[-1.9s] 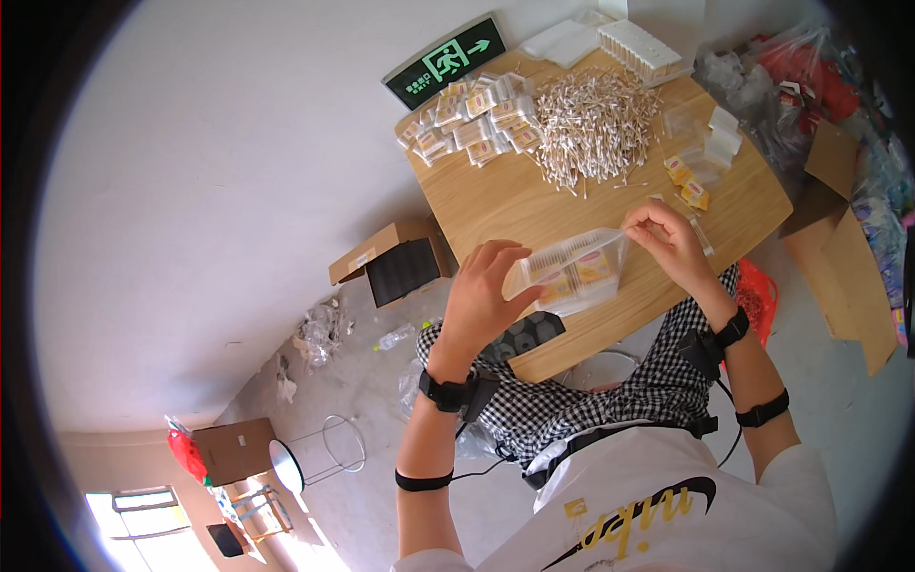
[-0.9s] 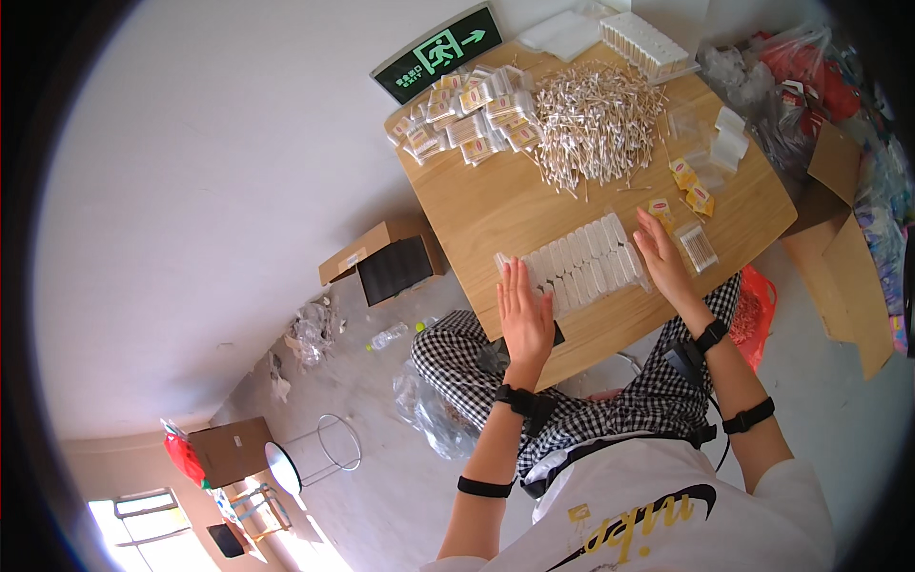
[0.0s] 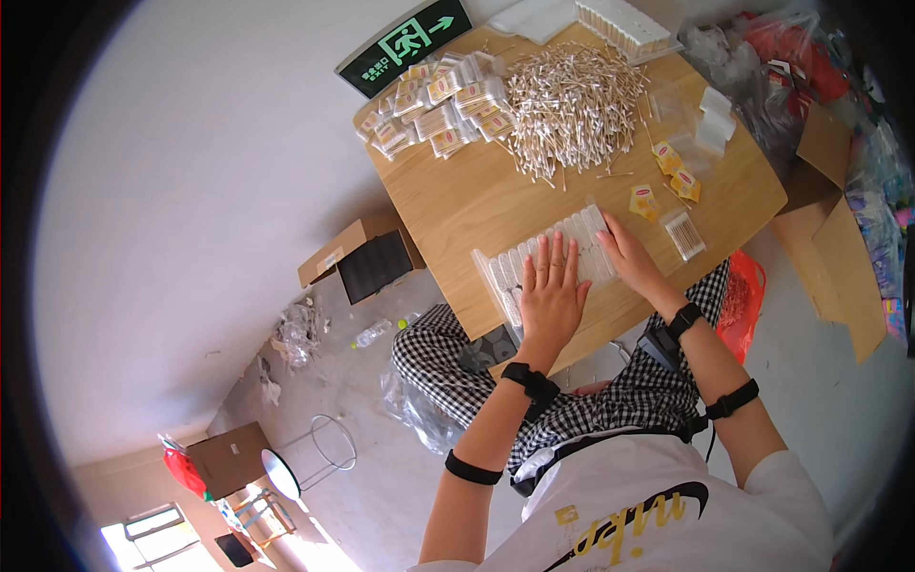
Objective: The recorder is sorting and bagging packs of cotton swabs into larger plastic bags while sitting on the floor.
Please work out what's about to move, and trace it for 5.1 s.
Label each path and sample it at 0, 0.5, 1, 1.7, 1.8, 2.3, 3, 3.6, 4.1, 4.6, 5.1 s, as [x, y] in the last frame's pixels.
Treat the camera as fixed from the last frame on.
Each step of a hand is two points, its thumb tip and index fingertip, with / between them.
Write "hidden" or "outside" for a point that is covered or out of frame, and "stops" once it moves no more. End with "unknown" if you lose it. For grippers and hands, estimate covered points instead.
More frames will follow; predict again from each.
large clear bag of cotton swab packs: [550, 263] [553, 261] [552, 266] [556, 264] [558, 265] [567, 267] [570, 273] [570, 273] [587, 275] [579, 285] [586, 289]
right hand: [601, 234]/[597, 210] [613, 232]/[613, 210] [589, 285]/[603, 219] [608, 304]/[611, 282] [603, 305]/[605, 283] [623, 246]/[605, 233] [572, 220]/[573, 197] [645, 300]/[647, 279] [639, 317]/[636, 317] [626, 320]/[629, 312] [623, 313]/[625, 296]

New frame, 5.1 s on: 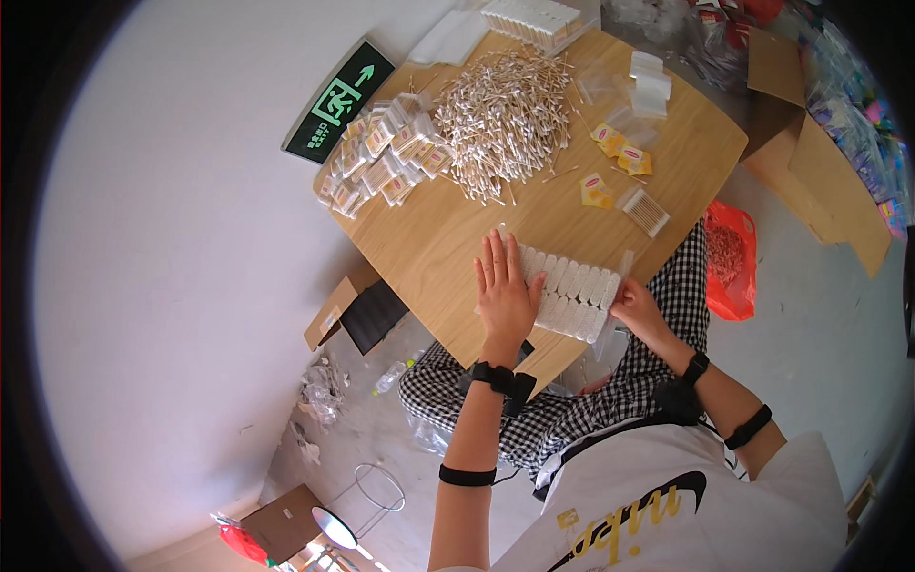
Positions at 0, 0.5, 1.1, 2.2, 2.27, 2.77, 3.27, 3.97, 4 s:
large clear bag of cotton swab packs: [562, 293] [527, 272] [546, 275] [543, 269] [540, 271] [548, 283] stops
left hand: [540, 273]/[505, 239] [442, 278]/[461, 277] [510, 290]/[480, 262] [475, 312]/[483, 299] [482, 322]/[489, 307] [544, 285]/[499, 262] [556, 292]/[504, 264] [629, 308]/[611, 263] [628, 309]/[611, 264]
right hand: [607, 305]/[606, 288] [599, 279]/[599, 263] [599, 265]/[602, 251] [612, 257]/[598, 237] [617, 256]/[603, 238] [570, 239]/[569, 211] [578, 232]/[581, 203] [610, 259]/[609, 262] [610, 259]/[610, 262]

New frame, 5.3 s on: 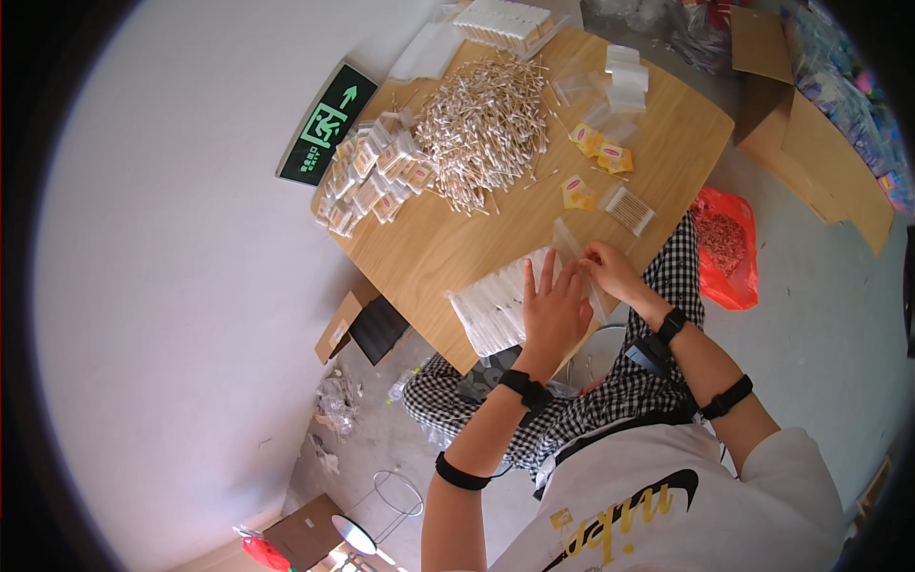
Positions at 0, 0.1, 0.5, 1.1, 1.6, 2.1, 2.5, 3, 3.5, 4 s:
large clear bag of cotton swab packs: [515, 300] [515, 301] [514, 295] [498, 309] [467, 312] [483, 309] [481, 312] [438, 300] [532, 248] [540, 31]
left hand: [582, 303]/[578, 270] [578, 303]/[578, 272] [541, 306]/[521, 271] [520, 365]/[498, 357] [508, 331]/[477, 329] [471, 318]/[452, 322] [442, 316]/[431, 330] [342, 329]/[356, 319] [419, 228]/[436, 250] [458, 265]/[455, 267]
right hand: [580, 262]/[585, 262] [579, 263]/[585, 263] [576, 268]/[580, 269] [562, 284]/[566, 295] [496, 305]/[496, 305] [539, 300]/[536, 288] [553, 303]/[551, 292] [561, 282]/[555, 255] [610, 229]/[574, 228] [625, 46]/[595, 42]

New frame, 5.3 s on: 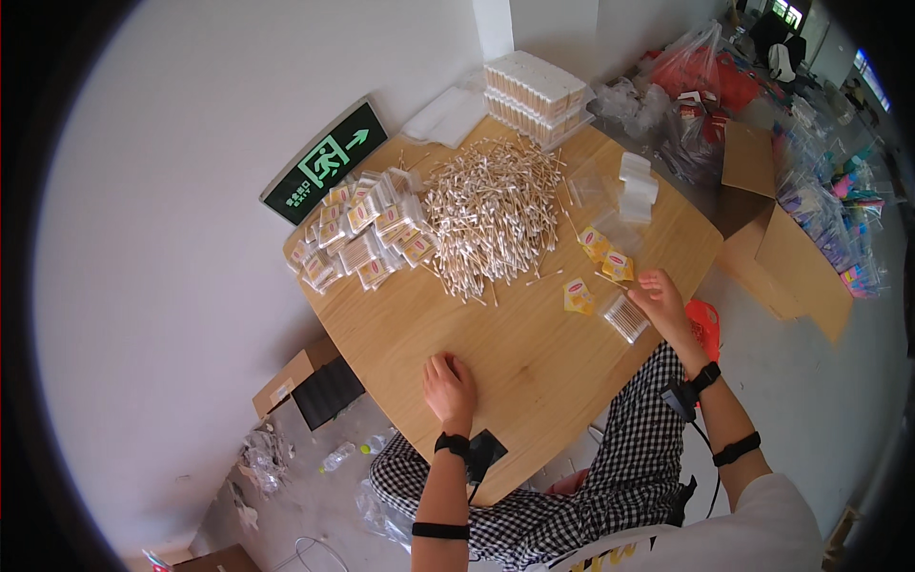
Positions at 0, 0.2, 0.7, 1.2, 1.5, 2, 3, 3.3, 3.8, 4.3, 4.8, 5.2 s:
small pack of cotton swabs: [626, 317] [622, 325] [519, 452] [517, 458] [517, 452] [526, 451] [496, 435] [515, 421] [515, 417] [523, 439] [523, 427] [519, 429]
left hand: [454, 362]/[449, 361] [466, 375]/[456, 366] [524, 452]/[512, 436] [522, 449]/[518, 439] [525, 444]/[525, 439] [545, 454]/[521, 446] [536, 446]/[519, 440] [524, 424]/[504, 414] [527, 423]/[513, 414] [563, 446]/[552, 447] [543, 428]/[527, 419] [540, 435]/[521, 420]
right hand: [630, 289]/[640, 273] [619, 333]/[632, 309] [527, 451]/[527, 432] [531, 444]/[528, 440] [540, 439]/[542, 438] [562, 426]/[556, 423] [525, 403]/[505, 403] [534, 353]/[517, 331] unknown

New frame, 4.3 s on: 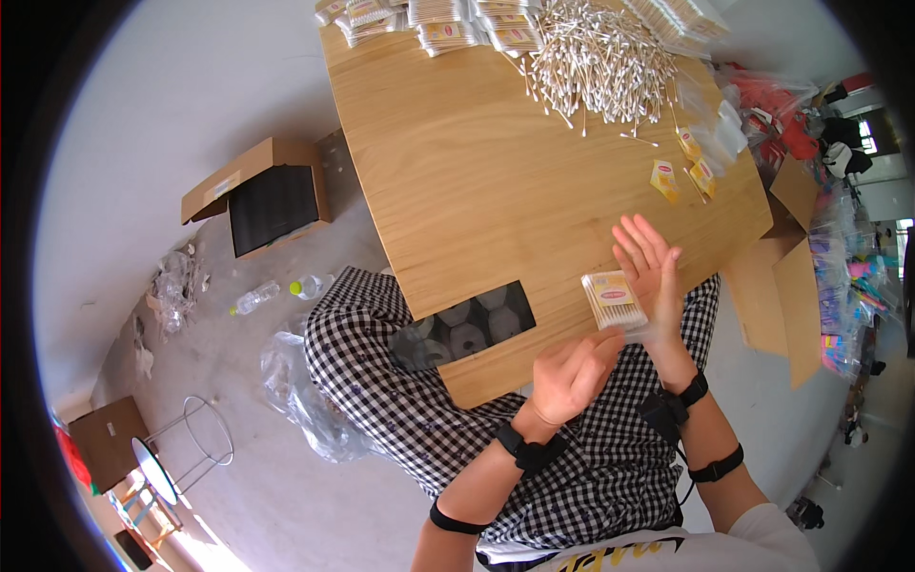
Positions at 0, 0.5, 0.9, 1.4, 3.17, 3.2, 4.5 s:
small pack of cotton swabs: [612, 300] [594, 288] [587, 296] [585, 292] [604, 320] [597, 313] [625, 367]
left hand: [610, 342]/[615, 334] [579, 313]/[564, 294] [571, 321]/[555, 292] [579, 325]/[558, 290] [588, 334]/[596, 323] [586, 333]/[594, 322] [646, 391]/[605, 331]
right hand: [680, 247]/[637, 217] [607, 235]/[620, 200] [587, 240]/[594, 202] [585, 234]/[589, 202] [608, 307]/[608, 302] [608, 310]/[607, 305] [643, 304]/[626, 326]

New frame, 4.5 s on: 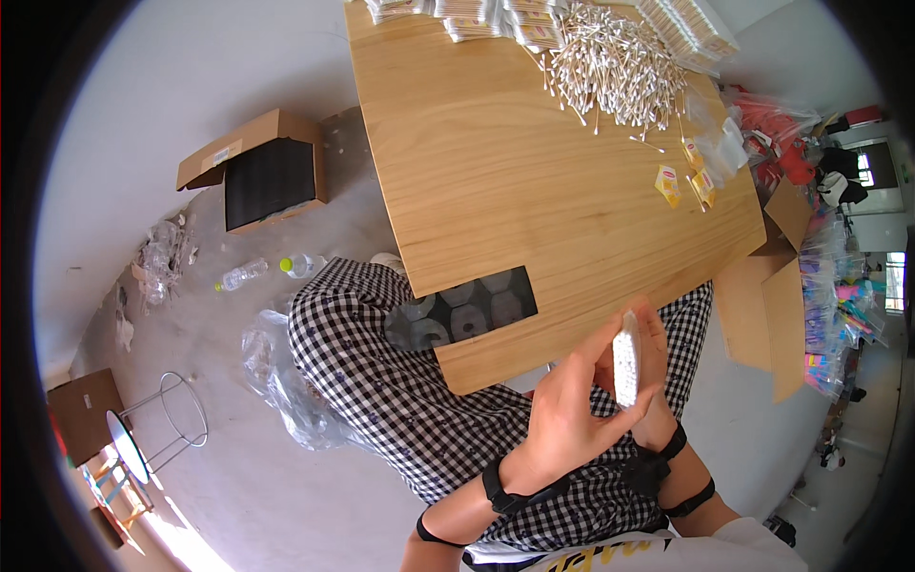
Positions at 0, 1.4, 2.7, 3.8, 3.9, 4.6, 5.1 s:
small pack of cotton swabs: [625, 363] [659, 385] [622, 377] [603, 385] [603, 385] [609, 386] [611, 394]
left hand: [646, 388]/[611, 324] [660, 396]/[654, 358] [623, 405]/[604, 316] [587, 397]/[601, 358] [588, 397]/[601, 358] [601, 402]/[592, 376] [594, 402]/[599, 381]
right hand: [644, 303]/[627, 324] [671, 342]/[654, 346] [604, 330]/[590, 337] [610, 387]/[605, 361] [610, 388]/[606, 362] [607, 401]/[610, 371] [612, 405]/[610, 384]

